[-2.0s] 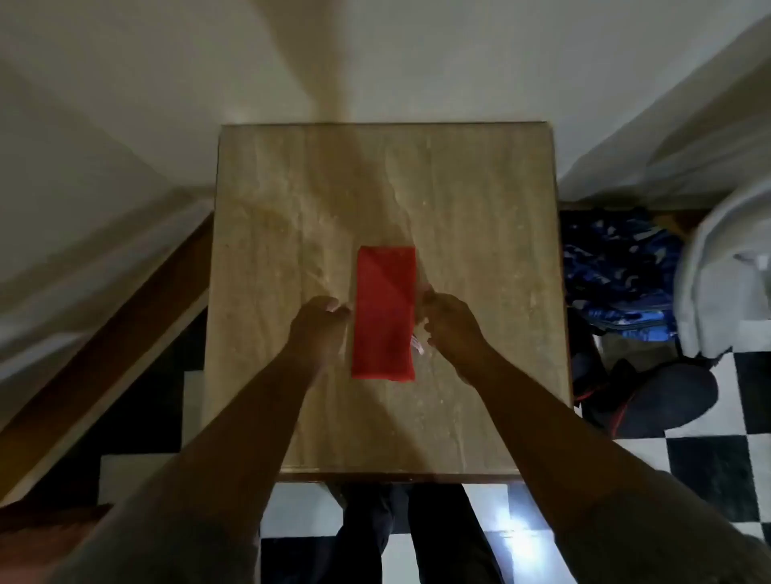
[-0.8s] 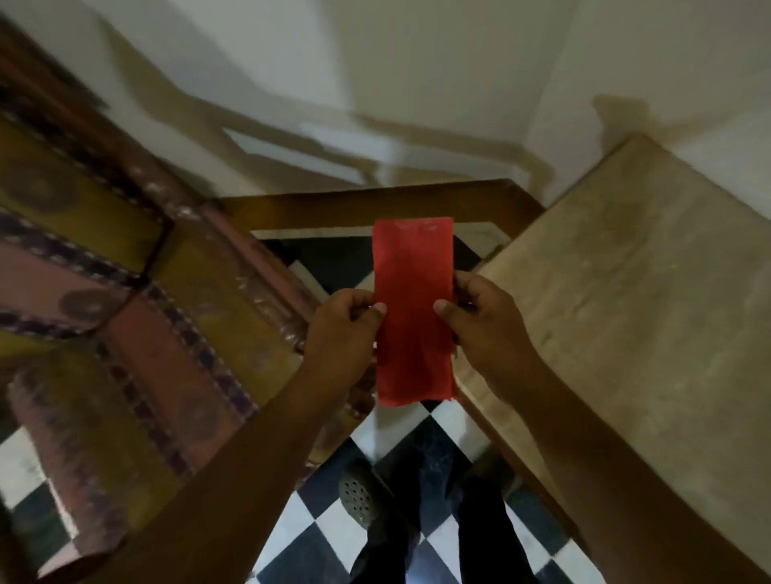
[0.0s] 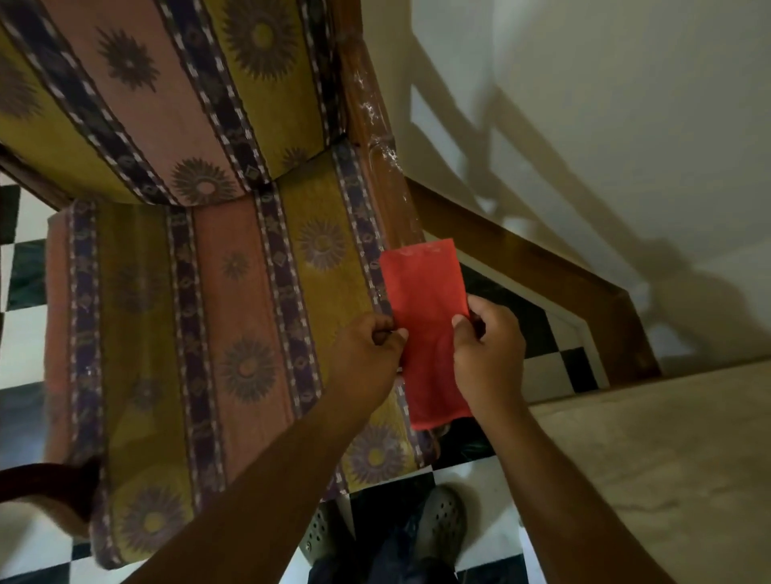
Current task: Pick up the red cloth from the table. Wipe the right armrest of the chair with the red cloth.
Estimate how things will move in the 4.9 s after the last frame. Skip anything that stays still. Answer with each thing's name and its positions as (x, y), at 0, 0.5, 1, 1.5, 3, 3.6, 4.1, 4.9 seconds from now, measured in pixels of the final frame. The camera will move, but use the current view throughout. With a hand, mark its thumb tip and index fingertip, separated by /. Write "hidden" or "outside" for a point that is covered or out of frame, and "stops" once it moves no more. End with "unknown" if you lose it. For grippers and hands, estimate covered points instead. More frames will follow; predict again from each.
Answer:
folded red cloth: (429, 334) (430, 328) (422, 314) (420, 305) (396, 220) (383, 170) (367, 116) (360, 109)
left hand: (401, 327)/(404, 327) (373, 314)/(361, 300) (377, 323)/(347, 280) (374, 321)/(349, 284) (381, 300)/(355, 257) (368, 235)/(348, 194) (367, 222)/(344, 177) (365, 221)/(346, 183)
right hand: (461, 312)/(460, 295) (384, 311)/(402, 258) (389, 294)/(418, 233) (372, 303)/(379, 249) (359, 193)/(390, 144) (340, 145)/(373, 93) (325, 84)/(348, 39) (326, 94)/(358, 46)

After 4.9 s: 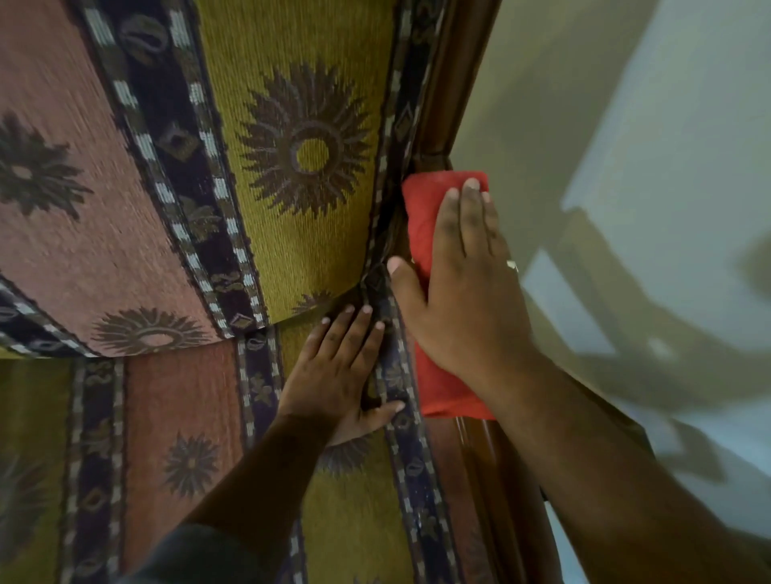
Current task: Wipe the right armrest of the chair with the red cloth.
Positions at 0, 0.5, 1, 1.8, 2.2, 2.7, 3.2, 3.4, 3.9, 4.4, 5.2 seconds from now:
folded red cloth: (455, 295) (455, 280) (450, 267) (479, 362) (467, 333) (482, 381) (522, 535) (491, 445) (497, 447) (514, 506) outside
left hand: (403, 401)/(374, 325) (403, 401)/(373, 325) (403, 400)/(373, 323) (401, 403)/(373, 324) (402, 403)/(373, 323) (408, 408)/(374, 328) (404, 453)/(383, 364) (412, 476)/(388, 381) (411, 477)/(385, 385) (416, 494)/(380, 396) (438, 555)/(390, 439)
right hand: (396, 254)/(455, 187) (403, 234)/(458, 172) (382, 237)/(426, 152) (431, 335)/(455, 250) (413, 299)/(442, 222) (425, 337)/(458, 259) (461, 490)/(489, 400) (434, 401)/(449, 320) (444, 400)/(478, 318) (464, 464)/(489, 371) outside/(527, 573)

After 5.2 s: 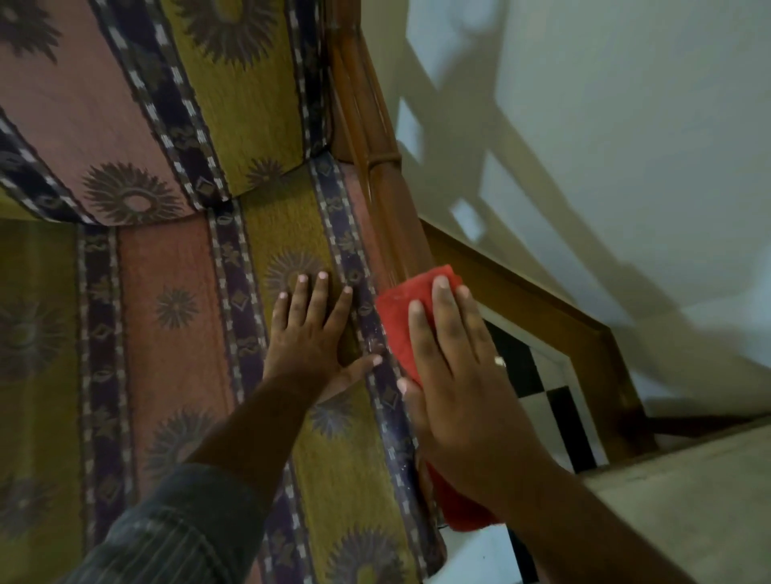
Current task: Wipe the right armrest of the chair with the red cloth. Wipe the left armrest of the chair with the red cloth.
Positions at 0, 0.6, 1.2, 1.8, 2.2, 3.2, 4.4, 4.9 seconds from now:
folded red cloth: (446, 397) (447, 393) outside outside outside outside outside outside
left hand: (379, 352)/(343, 285) (418, 391)/(421, 436) outside outside outside outside outside outside
right hand: (401, 373)/(418, 302) (470, 342)/(470, 369) outside outside outside outside outside outside

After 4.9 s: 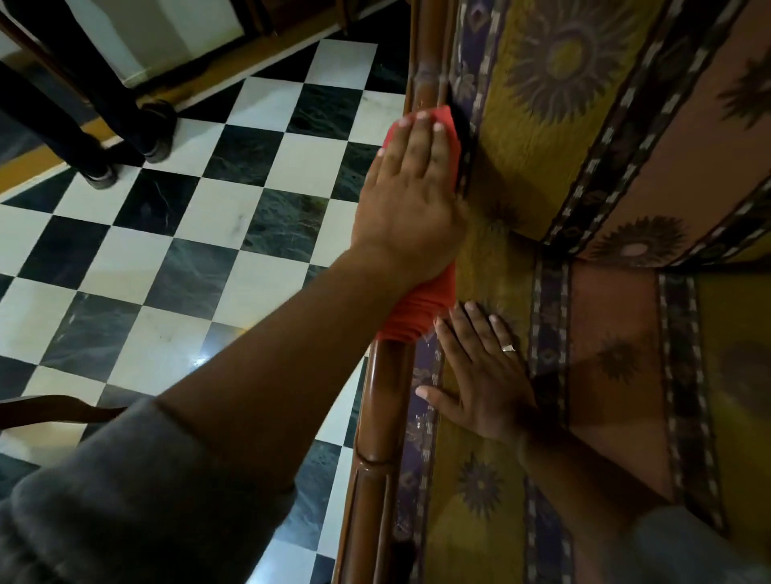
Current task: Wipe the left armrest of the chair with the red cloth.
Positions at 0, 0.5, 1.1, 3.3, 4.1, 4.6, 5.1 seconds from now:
folded red cloth: (417, 226) (413, 231) (424, 194) (404, 255) (393, 360) (382, 411) (376, 444)
left hand: (457, 193)/(434, 122) (462, 197)/(437, 126) (531, 214)/(450, 103) (514, 292)/(435, 161) (508, 384)/(427, 244) (464, 405)/(411, 308) (432, 423)/(400, 339)
right hand: (418, 385)/(443, 319) (425, 295)/(441, 241) (422, 295)/(450, 244) unknown

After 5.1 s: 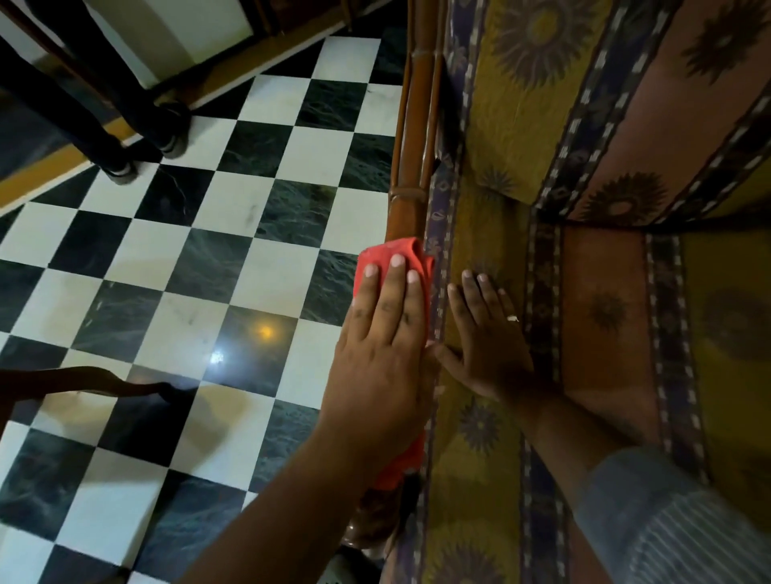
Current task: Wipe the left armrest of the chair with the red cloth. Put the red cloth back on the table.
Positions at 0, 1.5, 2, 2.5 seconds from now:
folded red cloth: (390, 361) (591, 503) outside hidden
left hand: (438, 342)/(409, 273) (548, 435)/(544, 459) outside unknown
right hand: (428, 338)/(455, 290) (665, 470)/(619, 472) unknown

